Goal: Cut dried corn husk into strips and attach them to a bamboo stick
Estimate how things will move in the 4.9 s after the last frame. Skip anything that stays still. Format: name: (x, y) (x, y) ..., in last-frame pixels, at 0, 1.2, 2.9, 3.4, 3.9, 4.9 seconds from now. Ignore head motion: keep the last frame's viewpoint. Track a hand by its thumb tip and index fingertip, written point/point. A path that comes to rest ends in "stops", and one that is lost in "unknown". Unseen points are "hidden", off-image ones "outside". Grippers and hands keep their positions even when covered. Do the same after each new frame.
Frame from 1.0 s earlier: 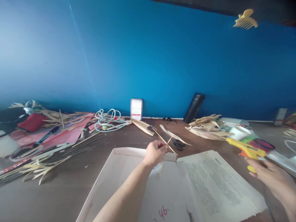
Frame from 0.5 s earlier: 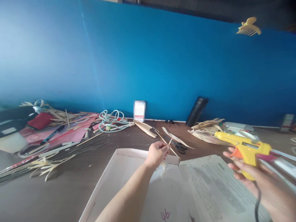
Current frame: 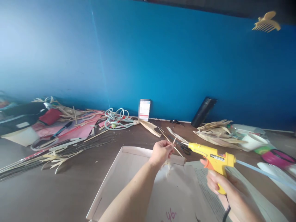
yellow hot glue gun: (214, 159) (206, 160) (205, 159) (206, 159) (204, 158) (201, 158)
right hand: (211, 169)/(204, 162) (198, 171)/(196, 164) (198, 168)/(198, 166) (199, 169)/(198, 165) (196, 168)/(196, 164) (196, 169)/(195, 166)

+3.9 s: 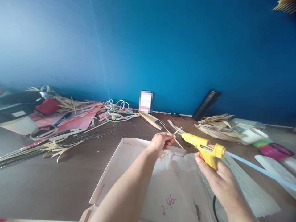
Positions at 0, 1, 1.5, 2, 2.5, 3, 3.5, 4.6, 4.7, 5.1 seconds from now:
yellow hot glue gun: (206, 149) (204, 149) (204, 149) (208, 148) (210, 147) (216, 147) (257, 158) (247, 163) stops
right hand: (197, 159)/(196, 155) (196, 160)/(195, 157) (196, 160)/(195, 157) (199, 157)/(198, 156) (200, 157)/(200, 156) (204, 156)/(204, 151) (243, 160)/(249, 163) (214, 140)/(212, 139) (197, 131)/(195, 130) (179, 127)/(178, 127)

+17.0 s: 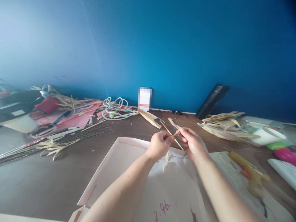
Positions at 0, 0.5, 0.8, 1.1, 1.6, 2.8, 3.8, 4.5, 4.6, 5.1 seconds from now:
right hand: (181, 128)/(180, 131) (180, 128)/(180, 130) (180, 128)/(180, 131) (181, 128)/(181, 131) (180, 128)/(181, 132) (184, 126)/(182, 127) (180, 129)/(180, 130) (185, 126)/(179, 127) (184, 127)/(177, 129) (176, 131)/(175, 135)

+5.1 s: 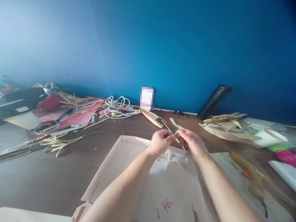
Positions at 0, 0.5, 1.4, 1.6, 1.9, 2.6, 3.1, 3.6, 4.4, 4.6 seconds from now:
right hand: (179, 130)/(177, 134) (179, 131)/(178, 135) (180, 130)/(178, 132) (186, 126)/(182, 128) (180, 130)/(176, 133) (180, 131)/(180, 135) (182, 130)/(182, 133) (179, 130)/(180, 135) stops

